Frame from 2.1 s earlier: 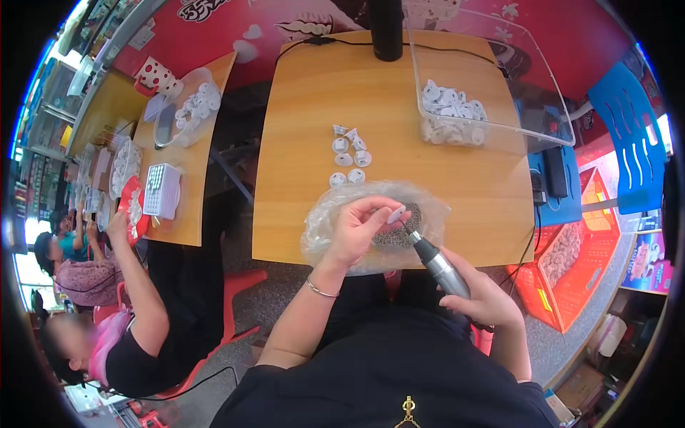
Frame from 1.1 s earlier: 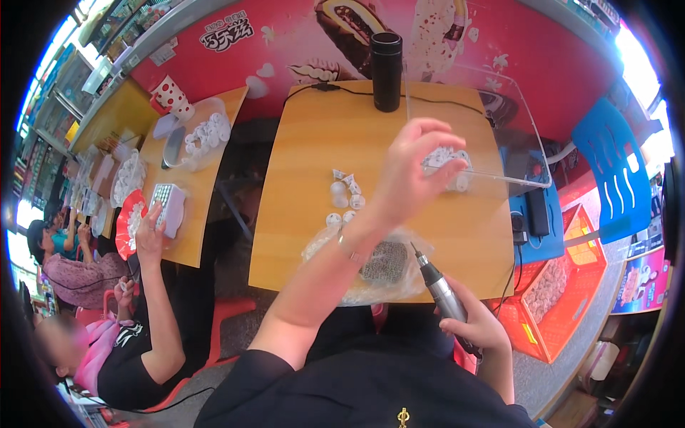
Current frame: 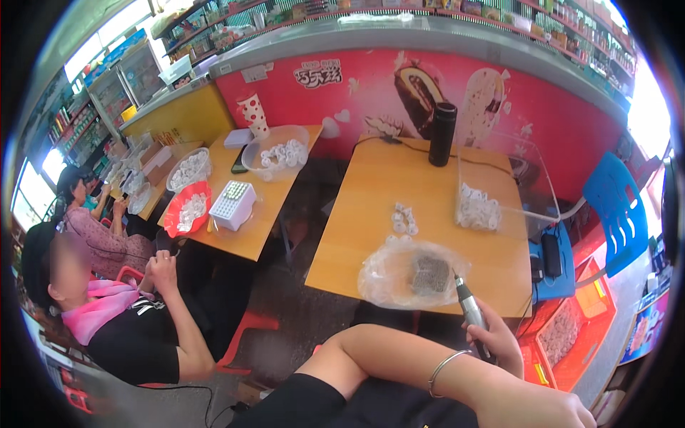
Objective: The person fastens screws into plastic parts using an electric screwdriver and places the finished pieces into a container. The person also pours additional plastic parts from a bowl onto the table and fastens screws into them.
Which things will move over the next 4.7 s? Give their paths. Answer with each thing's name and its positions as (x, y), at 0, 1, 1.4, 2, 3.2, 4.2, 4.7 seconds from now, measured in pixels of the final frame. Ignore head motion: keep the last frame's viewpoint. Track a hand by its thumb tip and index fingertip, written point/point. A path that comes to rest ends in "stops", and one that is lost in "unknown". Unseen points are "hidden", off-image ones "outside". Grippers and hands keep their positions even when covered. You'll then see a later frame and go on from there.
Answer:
silver and black electric screwdriver: (471, 312) (468, 293) (467, 288) (473, 291) (467, 300) (463, 304) (463, 304)
round white plastic part: (408, 234) (408, 234) (410, 231) (412, 226) (412, 271) (411, 265) (411, 264)
right hand: (471, 328)/(475, 296) (468, 316)/(470, 283) (469, 310)/(471, 279) (472, 311)/(475, 279) (466, 321)/(469, 286) stops

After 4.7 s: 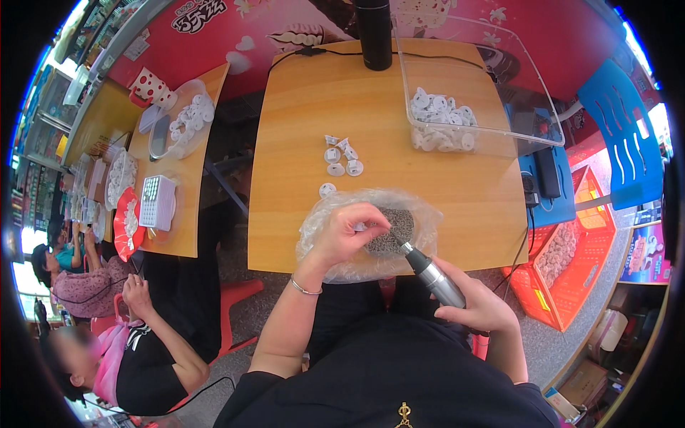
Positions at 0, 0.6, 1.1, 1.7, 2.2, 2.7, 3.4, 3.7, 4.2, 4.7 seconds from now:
silver and black electric screwdriver: (436, 280) (435, 280) (431, 275) (418, 265) (420, 263) stops
round white plastic part: (360, 227) (355, 217) (365, 215) (366, 210) (368, 209) stops
left hand: (386, 228)/(388, 224) (382, 228)/(385, 215) (355, 205)/(372, 195) (356, 203)/(369, 186) (354, 199)/(374, 187) (356, 201)/(375, 187) (361, 204)/(376, 189) (368, 207)/(377, 189) stops
right hand: (438, 313)/(438, 257) (437, 313)/(436, 256) (434, 311)/(433, 252) (422, 299)/(421, 242) (425, 297)/(423, 239) stops

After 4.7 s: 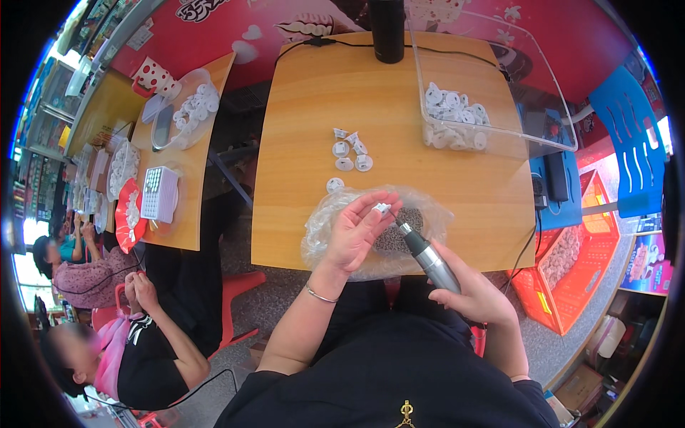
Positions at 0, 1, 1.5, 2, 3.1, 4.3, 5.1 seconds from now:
silver and black electric screwdriver: (431, 263) (447, 260) (446, 265) (453, 261) (443, 264) (438, 278) (439, 278)
round white plastic part: (382, 209) (303, 181) (341, 196) hidden (366, 231) (358, 221) (353, 219)
left hand: (380, 208)/(388, 191) (328, 173)/(325, 166) (367, 193)/(358, 187) (399, 229)/(396, 226) (390, 227)/(395, 219) (387, 222)/(395, 210) (384, 226)/(391, 199)
right hand: (435, 295)/(435, 236) (448, 296)/(449, 239) (448, 296)/(448, 242) (454, 293)/(456, 240) (446, 299)/(446, 245) (440, 311)/(441, 252) (441, 311)/(440, 252)

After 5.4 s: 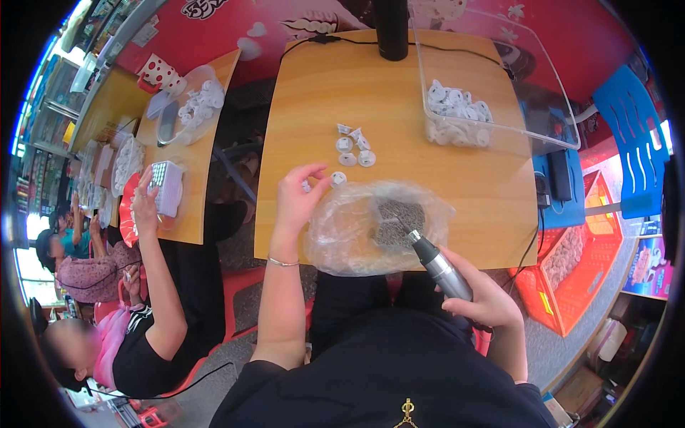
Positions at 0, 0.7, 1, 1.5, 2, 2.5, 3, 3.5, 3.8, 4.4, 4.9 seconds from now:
round white plastic part: (306, 186) (298, 182) (351, 208) hidden hidden hidden hidden (374, 221) hidden hidden hidden
round white plastic part: (338, 179) (321, 164) (366, 192) (389, 205) (390, 206) (392, 207) (394, 208) (384, 204) (385, 220) (384, 223) (370, 218)
left hand: (334, 179)/(331, 165) (327, 169)/(321, 164) (352, 182)/(366, 171) (381, 198)/(392, 187) (382, 200)/(392, 189) (385, 202)/(394, 190) (387, 202)/(395, 191) (375, 194)/(391, 190) (390, 208)/(398, 209) (392, 211)/(400, 214) (387, 213)/(394, 219)

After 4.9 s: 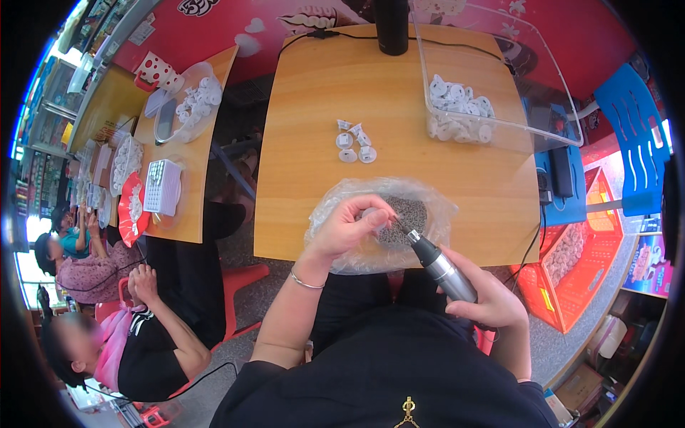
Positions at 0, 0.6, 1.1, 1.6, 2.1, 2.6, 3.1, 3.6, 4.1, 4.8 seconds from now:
round white plastic part: (371, 216) (371, 218) (372, 213) (380, 202) (377, 199) (383, 200) (386, 201) stops
left hand: (389, 211)/(396, 217) (391, 219)/(396, 223) (391, 217)/(397, 214) (370, 195)/(385, 183) (361, 186)/(380, 180) (370, 190)/(385, 178) (376, 194)/(389, 182) (378, 196)/(391, 184) stops

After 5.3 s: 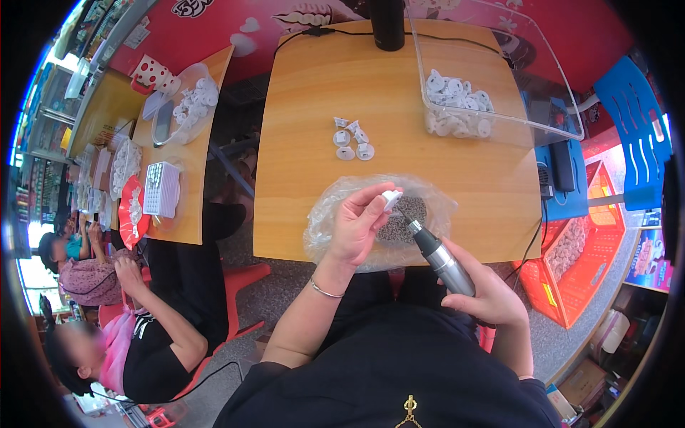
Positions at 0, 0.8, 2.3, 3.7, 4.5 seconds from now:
silver and black electric screwdriver: (443, 262) (442, 263) (461, 260) (446, 266) (442, 270)
left hand: (384, 196)/(393, 183) (387, 198)/(395, 185) (481, 80)/(481, 68) (390, 213)/(391, 206) (393, 214)/(397, 199)
right hand: (444, 302)/(448, 237) (443, 300)/(447, 238) (462, 298)/(465, 238) (446, 304)/(447, 244) (444, 308)/(445, 246)

